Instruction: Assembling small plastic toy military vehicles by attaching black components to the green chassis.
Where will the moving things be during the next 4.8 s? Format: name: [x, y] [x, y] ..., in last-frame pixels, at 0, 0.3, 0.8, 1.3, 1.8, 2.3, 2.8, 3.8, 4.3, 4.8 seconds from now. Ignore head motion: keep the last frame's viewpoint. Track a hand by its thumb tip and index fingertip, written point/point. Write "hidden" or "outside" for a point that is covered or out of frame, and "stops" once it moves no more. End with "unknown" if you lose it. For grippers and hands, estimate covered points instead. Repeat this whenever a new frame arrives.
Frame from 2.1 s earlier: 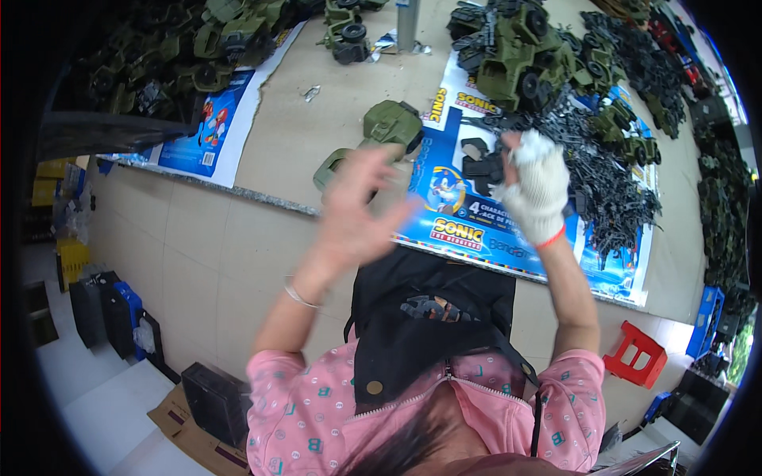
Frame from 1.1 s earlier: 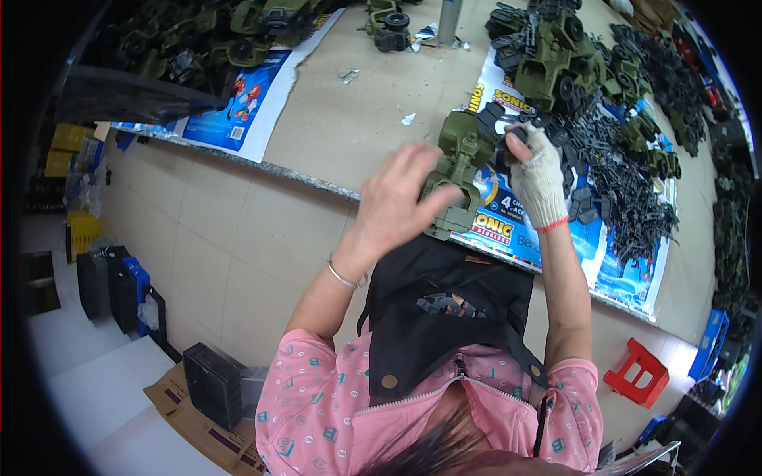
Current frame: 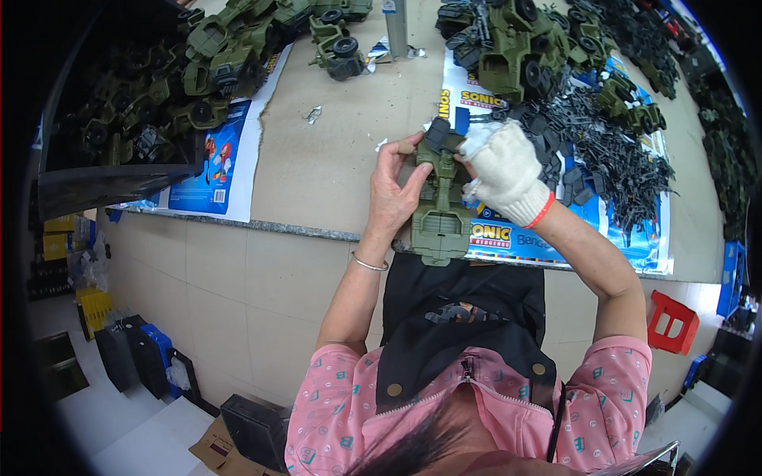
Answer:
green toy jeep: [441, 198] [430, 200] [430, 201] [472, 197] [477, 197] [474, 199] [482, 214] [492, 225] [475, 161] outside
black plastic seat piece: [443, 136] [424, 138] [438, 144] [442, 148] [444, 148] [444, 148] hidden hidden [430, 124] hidden
small black plastic gun part: hidden hidden hidden hidden [472, 157] [465, 161] hidden hidden [454, 136] hidden
stack of green toy jeeps: [512, 50] [512, 50] [512, 50] [512, 50] [512, 50] [512, 50] [512, 50] [512, 50] [512, 50] [518, 12]
left hand: [427, 166]/[415, 148] [413, 165]/[399, 123] [407, 174]/[409, 129] [443, 189]/[427, 156] [450, 188]/[431, 156] [454, 192]/[432, 158] [463, 204]/[445, 166] [470, 210]/[447, 172] [450, 165]/[411, 137] outside
right hand: [468, 167]/[467, 148] [444, 153]/[449, 142] [506, 129]/[508, 109] [591, 118]/[594, 109] [474, 181]/[478, 161] [472, 181]/[479, 161] [431, 168]/[439, 154] [428, 178]/[422, 142] [511, 89]/[548, 52] outside

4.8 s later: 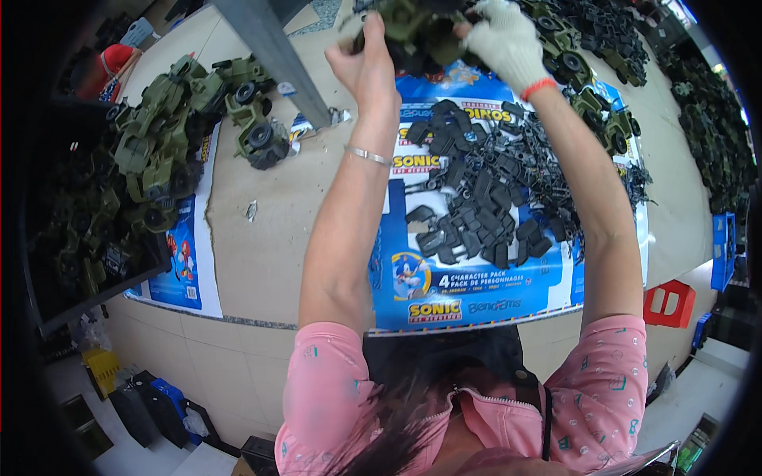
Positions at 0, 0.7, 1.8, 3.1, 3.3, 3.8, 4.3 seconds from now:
stack of green toy jeeps: [455, 42] outside [449, 5] hidden hidden hidden hidden
green toy jeep: [256, 129] [256, 129] [354, 276] [405, 296] stops
black plastic seat piece: hidden hidden hidden [434, 221] [406, 219] [395, 236] [390, 229]
left hand: [369, 17]/[356, 32] outside [307, 301]/[335, 290] [385, 278]/[379, 235] [391, 272]/[384, 232] [392, 271]/[382, 231] [383, 265]/[367, 223]
right hand: [467, 22]/[479, 16] outside [430, 138]/[422, 127] [441, 233]/[436, 213] [419, 235]/[422, 211] [419, 250]/[422, 230] [408, 235]/[416, 213]

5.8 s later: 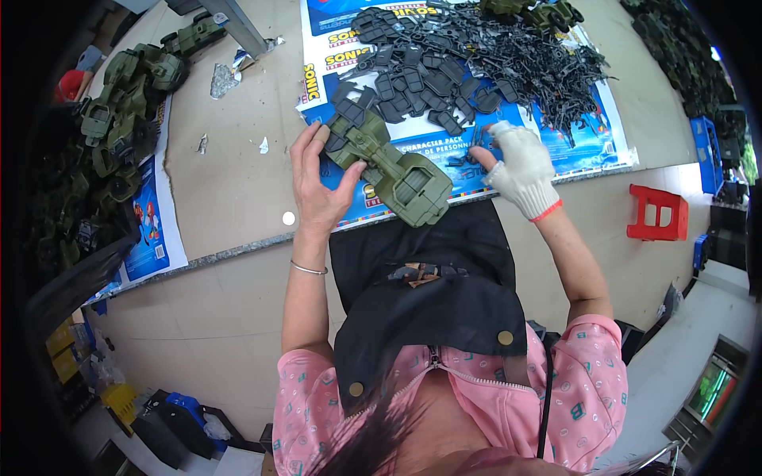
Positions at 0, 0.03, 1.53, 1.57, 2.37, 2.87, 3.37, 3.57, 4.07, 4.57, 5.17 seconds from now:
green toy jeep: [387, 164] [387, 166] [408, 194] [407, 194] [374, 81] hidden hidden hidden hidden hidden hidden
black plastic seat piece: [350, 105] [349, 105] hidden hidden [310, 47] hidden hidden hidden hidden hidden hidden
small black plastic gun part: [474, 152] [467, 151] hidden hidden [329, 50] hidden hidden hidden hidden hidden hidden
green toy jeep with black fittings: [530, 12] [530, 12] [530, 12] [530, 12] [530, 12] [530, 12] outside outside hidden hidden hidden
green toy jeep: hidden hidden hidden hidden hidden hidden hidden hidden [131, 118] [175, 76] [303, 136]
left hand: [354, 164]/[325, 128] [354, 165]/[324, 129] [388, 180]/[380, 169] [389, 182]/[381, 173] [343, 83]/[284, 66] [465, 5]/outside outside outside [120, 113]/[91, 111] [187, 90]/[158, 97] [320, 172]/[272, 145]
right hand: [477, 155]/[489, 142] [473, 155]/[485, 142] [345, 189]/[330, 146] [345, 189]/[327, 145] [411, 135]/[432, 52] outside outside outside [434, 40]/[423, 23] [411, 62]/[407, 50] [414, 18]/[415, 9]

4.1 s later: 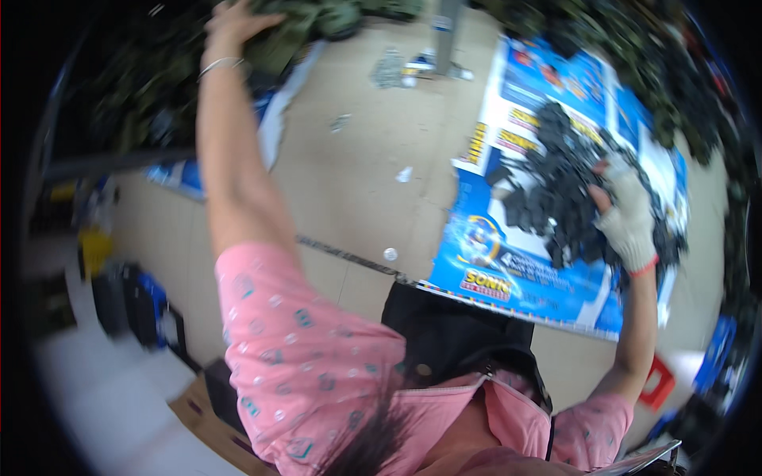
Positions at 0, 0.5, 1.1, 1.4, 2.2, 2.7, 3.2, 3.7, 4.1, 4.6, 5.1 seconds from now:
green toy jeep: [280, 36] [356, 36] [456, 204] [439, 229] [460, 239] [457, 232] [466, 237] [469, 243] [483, 249] [492, 243] [492, 244]
black plastic seat piece: hidden hidden [595, 143] [527, 271] [513, 176] [486, 164] [478, 170] [472, 177] [471, 190] [480, 180] [477, 182]
small black plastic gun part: hidden hidden hidden hidden hidden hidden hidden hidden hidden [512, 209] [497, 204]
left hand: [272, 24]/outside [362, 60]/[324, 40] [446, 238]/[423, 189] [527, 286]/[540, 260] [442, 242]/[431, 203] [450, 192]/[458, 167] [459, 200]/[453, 153] [444, 213]/[451, 167] [457, 226]/[454, 188] [471, 219]/[459, 180] [467, 220]/[458, 186]
right hand: [595, 191]/[598, 172] [566, 192]/[569, 179] [591, 154]/[595, 143] [527, 281]/[512, 271] [512, 191]/[515, 185] [498, 179]/[506, 165] [494, 195]/[503, 188] [581, 205]/[585, 204] [613, 181]/[618, 166] [529, 221]/[529, 212] [516, 227]/[518, 211]

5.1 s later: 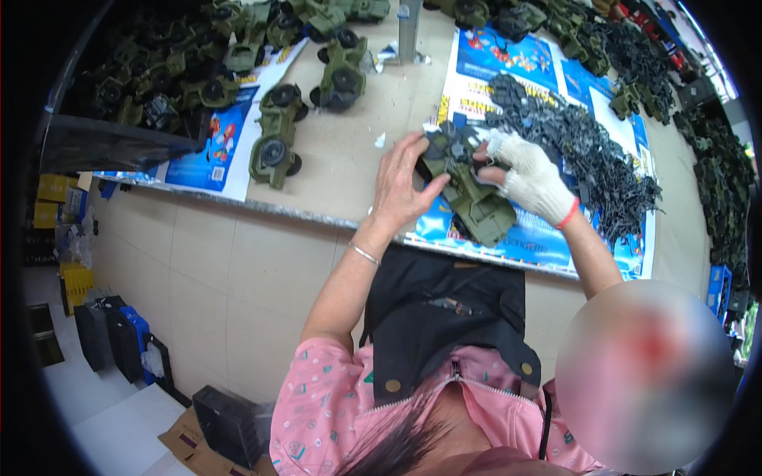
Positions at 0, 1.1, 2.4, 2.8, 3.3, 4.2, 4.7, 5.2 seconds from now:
green toy jeep: [468, 190] [449, 154] hidden hidden hidden hidden hidden hidden
black plastic seat piece: [443, 140] [425, 121] hidden hidden hidden hidden hidden hidden
small black plastic gun part: [464, 150] [450, 123] hidden hidden hidden hidden hidden hidden
green toy jeep: [341, 71] [341, 71] [428, 163] [435, 159] [433, 152] [456, 205] stops
black plastic seat piece: hidden hidden hidden [519, 196] [536, 181] [494, 153] [471, 147] [459, 149]
left hand: [440, 180]/[426, 145] [440, 155]/[410, 128] [397, 189]/[394, 188] [502, 238]/[511, 218] [445, 208]/[428, 158] [443, 178]/[450, 152] [444, 181]/[448, 154] [444, 182]/[425, 132]
right hand: [486, 167]/[485, 153] [456, 176]/[473, 89] [508, 152]/[506, 140] [541, 163]/[509, 161] [549, 177]/[534, 173] [495, 166]/[499, 158] [478, 160]/[494, 164] [482, 187]/[481, 164]

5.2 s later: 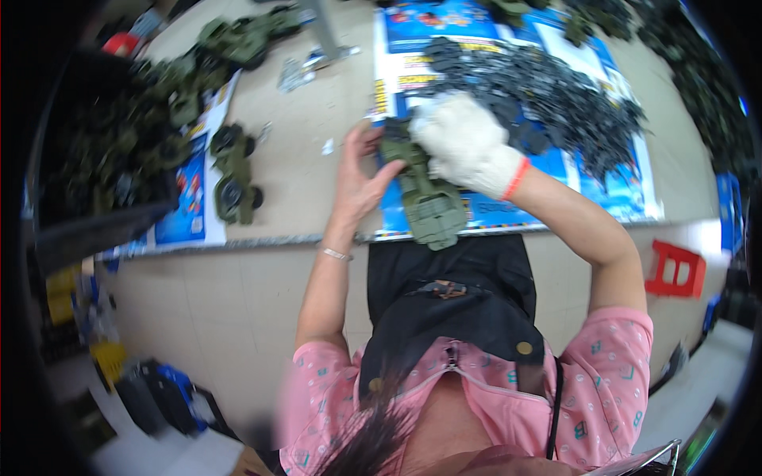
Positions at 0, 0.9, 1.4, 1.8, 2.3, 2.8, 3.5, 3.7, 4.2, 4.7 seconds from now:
green toy jeep: [423, 188] [439, 184] [446, 177] [452, 185] [447, 198] [446, 188] outside hidden hidden hidden
black plastic seat piece: [398, 129] [402, 132] [411, 132] [413, 134] hidden hidden hidden hidden hidden hidden
small black plastic gun part: hidden hidden [485, 144] [436, 142] hidden hidden hidden hidden hidden hidden
green toy jeep: [235, 174] [235, 174] [235, 174] [235, 174] [235, 174] [235, 174] [231, 165] [239, 169] [347, 150] [379, 152]
black plastic seat piece: hidden hidden hidden hidden hidden hidden hidden hidden [430, 110] [453, 63]
left hand: [399, 165]/[364, 122] [405, 170]/[384, 139] [421, 172]/[394, 139] [427, 175]/[402, 142] [434, 187]/[414, 145] [430, 170]/[401, 138] [251, 185]/[214, 177] [257, 196]/[225, 178] [385, 208]/[397, 175] [412, 220]/[392, 161]
right hand: [436, 159]/[425, 136] [607, 154]/[610, 150] [495, 142]/[485, 133] [454, 144]/[446, 136] [384, 169]/[372, 142] [380, 164]/[369, 133] outside [448, 80]/[442, 71] [461, 134]/[447, 119] [451, 66]/[450, 61]

